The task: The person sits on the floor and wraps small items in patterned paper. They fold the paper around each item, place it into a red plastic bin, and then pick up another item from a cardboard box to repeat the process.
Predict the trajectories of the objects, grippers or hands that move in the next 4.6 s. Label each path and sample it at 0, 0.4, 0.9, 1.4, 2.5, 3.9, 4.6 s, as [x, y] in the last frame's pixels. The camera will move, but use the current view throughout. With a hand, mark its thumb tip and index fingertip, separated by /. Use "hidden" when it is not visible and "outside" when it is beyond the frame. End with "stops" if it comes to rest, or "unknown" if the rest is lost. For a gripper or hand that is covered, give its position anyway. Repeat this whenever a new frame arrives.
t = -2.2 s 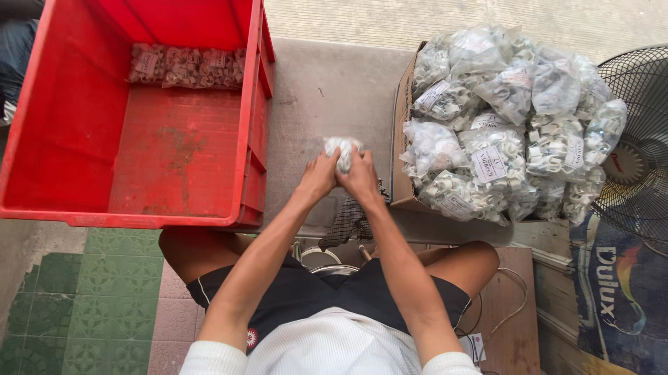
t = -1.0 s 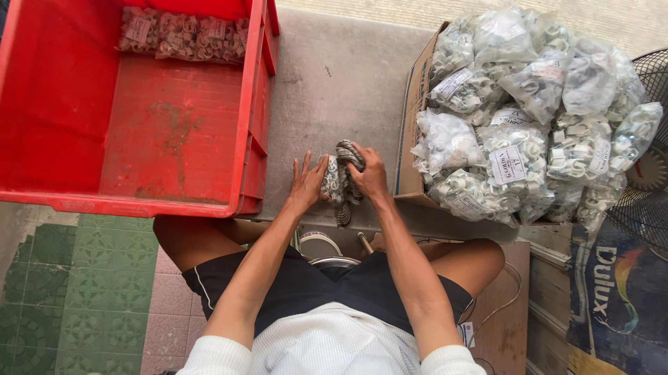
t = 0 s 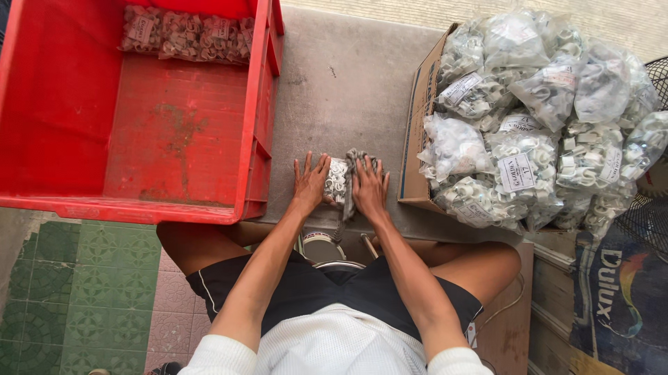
small clear bag of white clips: [335, 180] [339, 170] [340, 171] [335, 170] stops
gray checkered cloth: [353, 181] [345, 185] [344, 183] [343, 193] [340, 192] [334, 194] [342, 184]
left hand: [331, 206]/[329, 159] [324, 199]/[327, 157] [323, 190]/[327, 156] [324, 188]/[327, 157] [323, 182]/[328, 158] [322, 183]/[328, 157] [317, 185]/[329, 155]
right hand: [355, 178]/[357, 161] [335, 210]/[328, 194] [329, 206]/[326, 188] [338, 194]/[345, 174] [346, 178]/[354, 162] [334, 185]/[333, 168] [352, 167]/[359, 153]

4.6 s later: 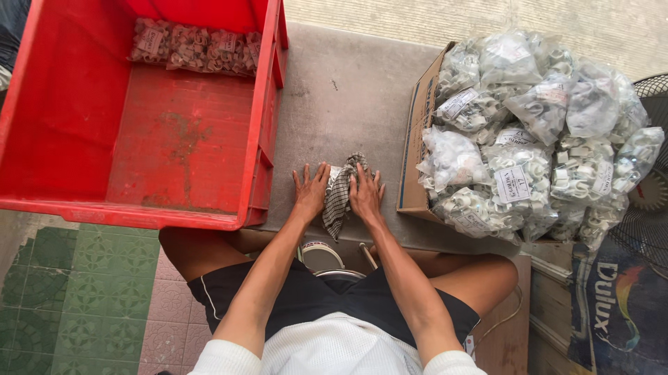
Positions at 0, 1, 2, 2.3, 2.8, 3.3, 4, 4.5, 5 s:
gray checkered cloth: [340, 195] [336, 214] [330, 220] [340, 201] [340, 213] [334, 214] [345, 200] [346, 203] [334, 220]
left hand: [315, 196]/[328, 166] [321, 195]/[333, 172] [323, 202]/[333, 170] [325, 195]/[334, 172] [322, 187]/[337, 171] [326, 202]/[342, 179] [326, 190]/[341, 176] stops
right hand: [350, 178]/[357, 164] [343, 198]/[349, 193] [338, 215]/[347, 196] [349, 173]/[354, 158] [366, 201]/[368, 186] [349, 200]/[355, 183] [356, 179]/[361, 166] [356, 182]/[359, 172] [353, 196]/[354, 187]

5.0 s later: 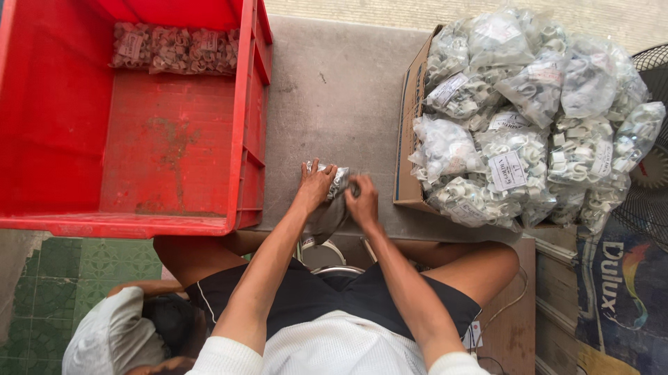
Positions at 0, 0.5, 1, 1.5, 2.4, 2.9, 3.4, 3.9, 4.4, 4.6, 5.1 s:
small clear bag of white clips: [335, 180] [336, 180] [336, 176] [332, 175] [332, 175] [331, 173] [320, 165] [320, 165] [330, 172] [319, 163] [321, 170]
gray checkered cloth: [331, 214] [329, 216] [332, 211] [339, 195] [323, 212] [325, 204] [333, 183] [333, 191] [325, 209] [332, 189] [329, 202]
left hand: [323, 183]/[336, 168] [324, 192]/[335, 167] [324, 180]/[335, 166] [323, 179]/[333, 169] [324, 193]/[324, 165] [315, 187]/[324, 167] [315, 182]/[326, 168] [317, 183]/[326, 169] [315, 182]/[325, 169] [315, 182]/[325, 168] [313, 187]/[324, 162]
right hand: [349, 188]/[349, 179] [345, 200]/[346, 190] [339, 201]/[342, 193] [341, 180]/[351, 174] [335, 202]/[340, 195] [333, 194]/[338, 188] [340, 163]/[344, 155] [341, 168]/[343, 159] [337, 188]/[337, 180] [338, 162]/[339, 153] [338, 184]/[335, 168]

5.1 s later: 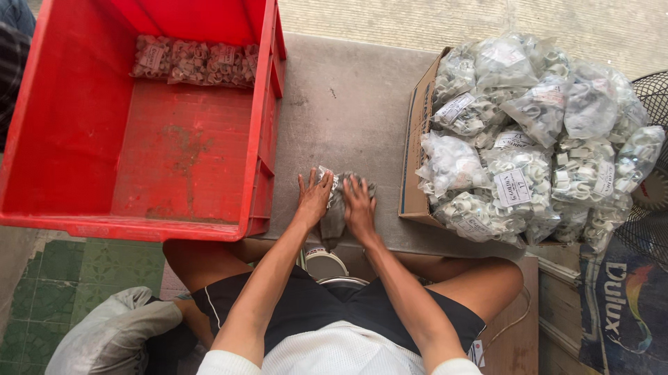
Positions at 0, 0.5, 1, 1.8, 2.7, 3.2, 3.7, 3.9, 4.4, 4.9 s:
gray checkered cloth: [336, 214] [336, 214] [330, 226] [341, 208] [330, 228] [333, 218] [336, 201] [335, 216] [336, 223] [338, 199]
left hand: [320, 198]/[332, 175] [320, 198]/[330, 171] [317, 204]/[333, 165] [321, 212]/[329, 169] [320, 200]/[330, 173] [320, 200]/[330, 173] [319, 198]/[330, 173] [319, 198]/[331, 171] [316, 184]/[320, 176] [324, 198]/[328, 178]
right hand: [346, 197]/[343, 181] [331, 216]/[331, 200] [334, 217]/[325, 206] [350, 182]/[352, 170] [331, 225]/[345, 203] [331, 215]/[342, 193] [339, 183]/[337, 171] [330, 215]/[330, 198] [346, 205]/[350, 191] [345, 179]/[347, 169]

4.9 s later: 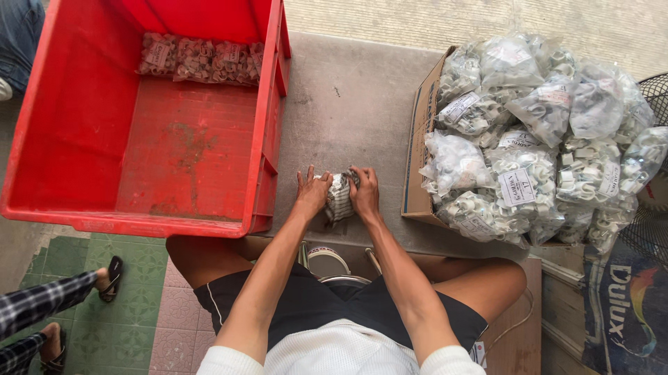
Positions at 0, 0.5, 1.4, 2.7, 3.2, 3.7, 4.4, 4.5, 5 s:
gray checkered cloth: [340, 198] [334, 222] [343, 197] [325, 227] [325, 217] [337, 191] [337, 199] [328, 221] [333, 206]
left hand: [327, 197]/[331, 177] [329, 201]/[331, 177] [328, 194]/[331, 179] [319, 203]/[329, 173] [317, 196]/[329, 174] [315, 190]/[330, 174] [316, 194]/[329, 174] [319, 198]/[329, 174] [317, 189]/[330, 173]
right hand: [348, 178]/[350, 168] [347, 205]/[351, 199] [349, 178]/[352, 169] [337, 210]/[341, 202] [335, 202]/[339, 194] [347, 176]/[349, 164] [344, 185]/[348, 175] [337, 209]/[338, 199] [341, 192]/[341, 184]

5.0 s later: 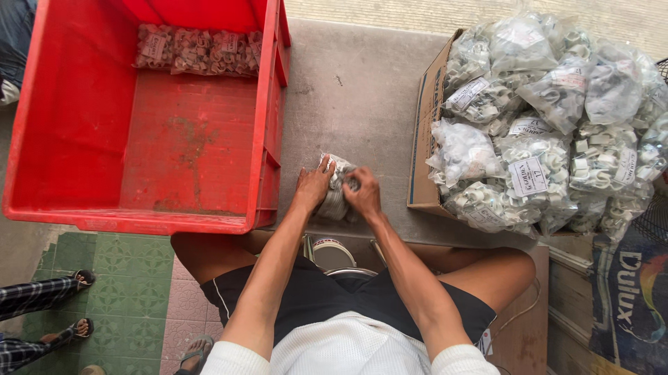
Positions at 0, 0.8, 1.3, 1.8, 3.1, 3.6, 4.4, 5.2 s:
left hand: [320, 182]/[333, 165] [332, 189]/[331, 164] [322, 179]/[334, 166] [326, 176]/[334, 165] [322, 175]/[335, 167] [323, 179]/[335, 165] [325, 190]/[335, 166] [324, 187]/[333, 165]
right hand: [344, 184]/[345, 176] [362, 186]/[363, 179] [350, 180]/[352, 172] [345, 185]/[346, 178] [347, 177]/[346, 169] [346, 175]/[345, 168] [342, 189]/[342, 183] [343, 184]/[341, 177]

